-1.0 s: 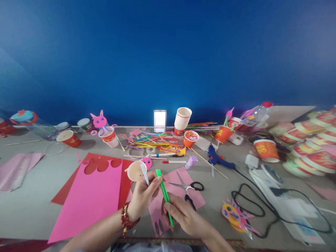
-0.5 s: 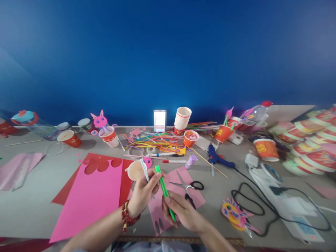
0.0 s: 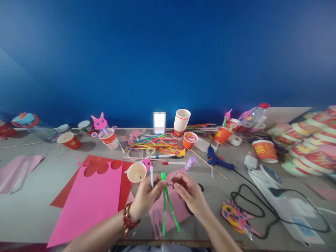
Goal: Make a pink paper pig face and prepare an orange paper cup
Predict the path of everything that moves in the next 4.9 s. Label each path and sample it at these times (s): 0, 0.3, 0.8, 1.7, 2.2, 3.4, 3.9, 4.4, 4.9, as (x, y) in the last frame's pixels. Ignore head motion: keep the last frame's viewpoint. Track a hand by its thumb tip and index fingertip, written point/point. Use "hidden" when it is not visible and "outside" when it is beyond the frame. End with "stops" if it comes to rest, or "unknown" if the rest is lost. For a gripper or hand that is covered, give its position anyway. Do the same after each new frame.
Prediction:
pale blue straw: (152, 182) (158, 188) (165, 181) (167, 185) (166, 191) (162, 196) stops
left hand: (165, 179)/(166, 187) (168, 185)/(166, 194) (167, 180)/(169, 186) (169, 183)/(170, 197) (169, 184)/(173, 201) (168, 180)/(172, 186) (169, 181)/(174, 183) (170, 182)/(175, 186) (169, 181)/(175, 186)
right hand: (173, 184)/(171, 185) (166, 182)/(167, 183) (171, 180)/(173, 181) (167, 174)/(169, 175) (167, 176)/(166, 175) (163, 175)/(161, 179) (163, 174)/(161, 179) (163, 175)/(164, 183) (165, 174)/(160, 178)

